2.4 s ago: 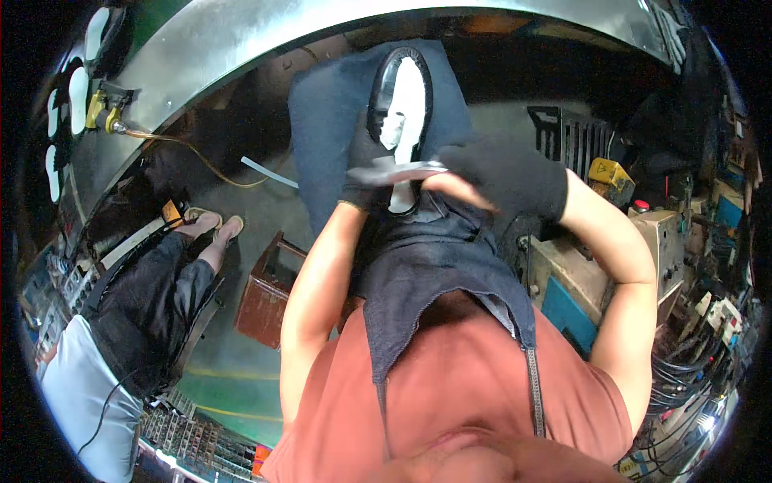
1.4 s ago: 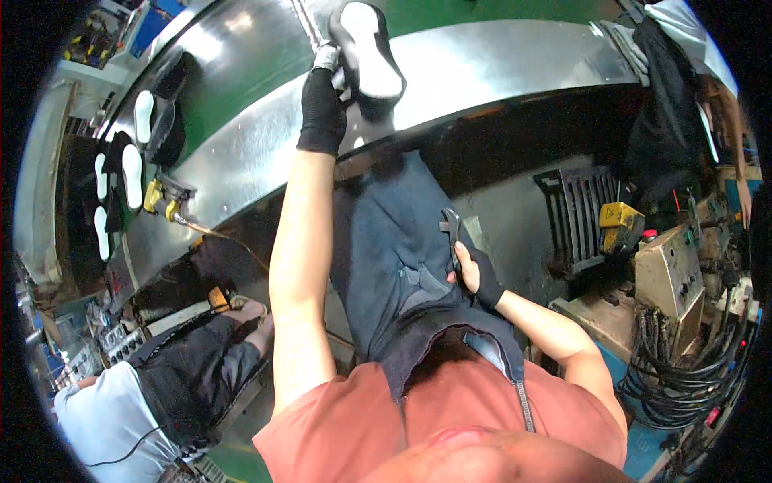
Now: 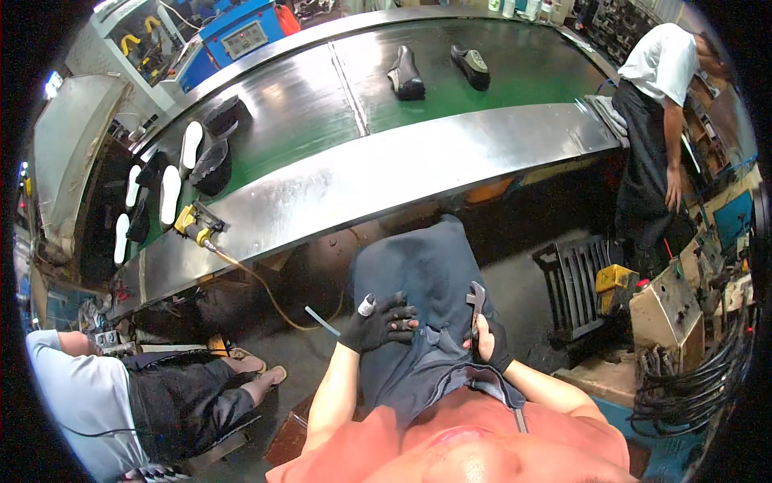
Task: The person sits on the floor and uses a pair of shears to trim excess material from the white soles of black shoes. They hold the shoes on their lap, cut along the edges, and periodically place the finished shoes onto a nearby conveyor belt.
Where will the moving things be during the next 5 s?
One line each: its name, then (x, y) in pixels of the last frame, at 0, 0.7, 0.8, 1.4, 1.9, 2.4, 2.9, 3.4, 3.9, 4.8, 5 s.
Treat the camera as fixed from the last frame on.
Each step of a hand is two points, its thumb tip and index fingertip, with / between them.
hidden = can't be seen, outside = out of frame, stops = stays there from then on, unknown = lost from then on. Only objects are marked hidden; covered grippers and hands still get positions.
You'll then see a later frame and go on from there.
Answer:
metal shears (pincer tool): (475, 308) (460, 304) (454, 302) (447, 288) (451, 292) (452, 290) (445, 288) (434, 269) (435, 264) (457, 318) (428, 316)
black shoe with white sole: (212, 167) (212, 167) (212, 167) (212, 167) (212, 167) (212, 167) (212, 167) (305, 132) (309, 117) (399, 318) (405, 305)
left hand: (369, 296)/(404, 299) (370, 301)/(406, 305) (366, 303)/(404, 307) (354, 288)/(390, 294) (349, 299)/(386, 300) (359, 298)/(392, 300) (305, 181)/(299, 170) (290, 130)/(275, 122) (302, 132)/(285, 120) (382, 287)/(387, 280) (374, 250)/(402, 259)
right hand: (481, 316)/(468, 329) (466, 307)/(455, 321) (460, 301)/(451, 324) (449, 284)/(444, 304) (452, 284)/(445, 308) (456, 287)/(450, 301) (449, 280)/(447, 306) (438, 262)/(435, 286) (437, 255)/(434, 281) (464, 330)/(456, 351) (441, 331)/(430, 349)

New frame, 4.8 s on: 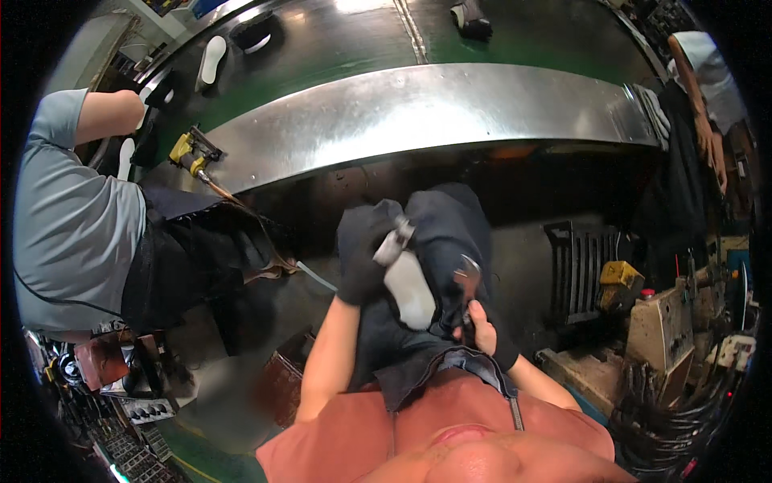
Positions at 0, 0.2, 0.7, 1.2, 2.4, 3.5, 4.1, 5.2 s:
metal shears (pincer tool): (467, 287) (438, 282) (425, 262) (418, 277) (442, 227) (432, 223) (414, 207) (435, 264)
black shoe with white sole: (407, 280) (419, 274) (411, 262) (401, 253) (410, 241) (404, 230) (388, 242) (376, 258)
left hand: (394, 244)/(400, 236) (391, 202)/(421, 215) (387, 212)/(418, 219) (368, 209)/(408, 221) (399, 230)/(393, 222) (430, 250)/(396, 225) (412, 221)/(392, 193) (400, 297)/(378, 269)
right hand: (472, 302)/(459, 321) (449, 302)/(433, 317) (428, 287)/(426, 291) (434, 279)/(415, 299) (455, 231)/(444, 261) (448, 232)/(464, 223) (442, 227)/(453, 223) (450, 275)/(457, 278)

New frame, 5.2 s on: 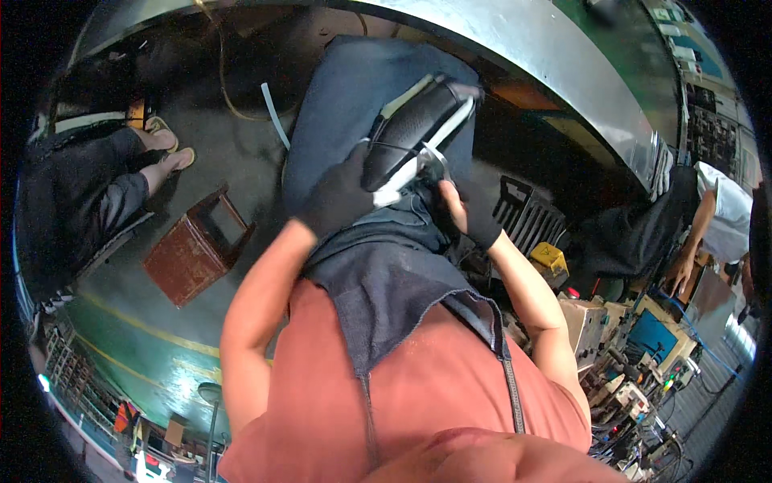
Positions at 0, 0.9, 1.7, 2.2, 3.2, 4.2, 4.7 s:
metal shears (pincer tool): (435, 169) (462, 169) (378, 237) (399, 192) (456, 189) (430, 127) (437, 116)
black shoe with white sole: (419, 135) (458, 130) (414, 108) (449, 114) (413, 124) hidden hidden
left hand: (389, 191)/(372, 147) (433, 164)/(414, 117) (396, 121)/(385, 101) (439, 136)/(422, 111) (406, 153)/(405, 128) unknown
right hand: (450, 189)/(450, 194) (478, 189)/(481, 194) (422, 215)/(429, 195) (451, 196)/(466, 175) (459, 205)/(431, 219) (448, 122)/(424, 149) (449, 112)/(423, 144)

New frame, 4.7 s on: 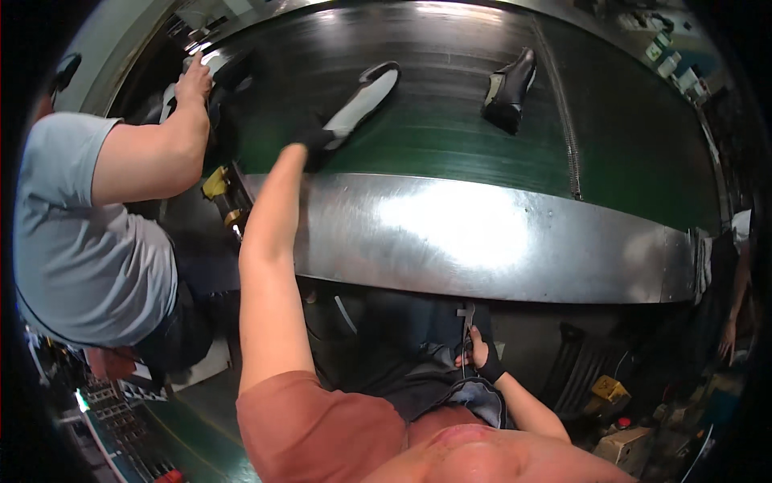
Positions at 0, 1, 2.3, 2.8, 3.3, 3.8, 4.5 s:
metal shears (pincer tool): (467, 328) (460, 404) (440, 455) (445, 455) (443, 398) (469, 346) (478, 361)
black shoe with white sole: (356, 107) (411, 410) (412, 443) (412, 439) (416, 364) (437, 357) (440, 360)
left hand: (345, 134)/(323, 111) (418, 366)/(424, 360) (400, 442)/(422, 416) (397, 436)/(414, 410) (395, 350)/(418, 347) (437, 367)/(419, 338) (450, 341)/(433, 315)
right hand: (474, 327)/(459, 350) (468, 419)/(450, 424) (440, 459)/(444, 448) (447, 454)/(452, 444) (444, 425)/(446, 420) (474, 363)/(472, 364) (489, 377)/(510, 370)

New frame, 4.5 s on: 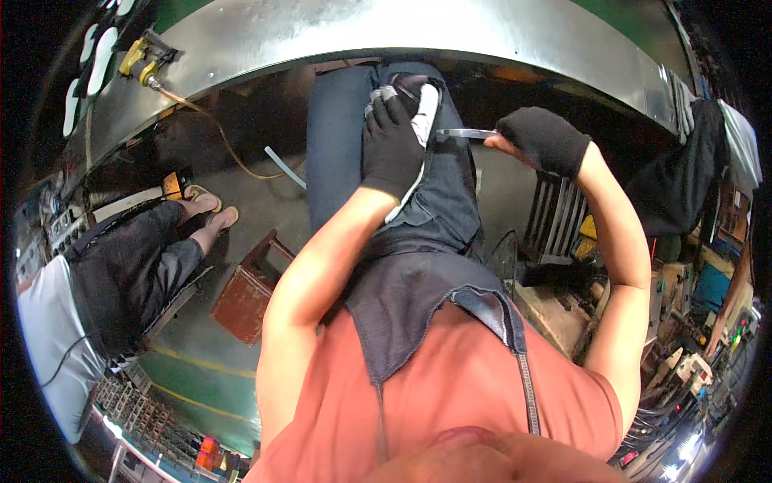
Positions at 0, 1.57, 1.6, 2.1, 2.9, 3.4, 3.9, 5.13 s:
metal shears (pincer tool): (464, 134) (500, 200) (498, 197) (451, 160) (415, 173) (449, 173) (457, 137) (407, 172)
black shoe with white sole: (414, 139) (338, 177) (347, 168) (407, 140) (380, 121) (409, 137) (406, 137) (395, 133)
left hand: (421, 122)/(392, 91) (363, 160)/(334, 112) (378, 151)/(345, 106) (387, 130)/(372, 131) (380, 144)/(349, 125) (402, 136)/(388, 119) (408, 162)/(383, 127) (373, 172)/(368, 138)
right hand: (485, 148)/(508, 146) (506, 208)/(495, 229) (506, 205)/(493, 226) (471, 183)/(479, 189) (430, 184)/(442, 172) (464, 195)/(475, 193) (470, 162)/(476, 172) (425, 197)/(442, 178)

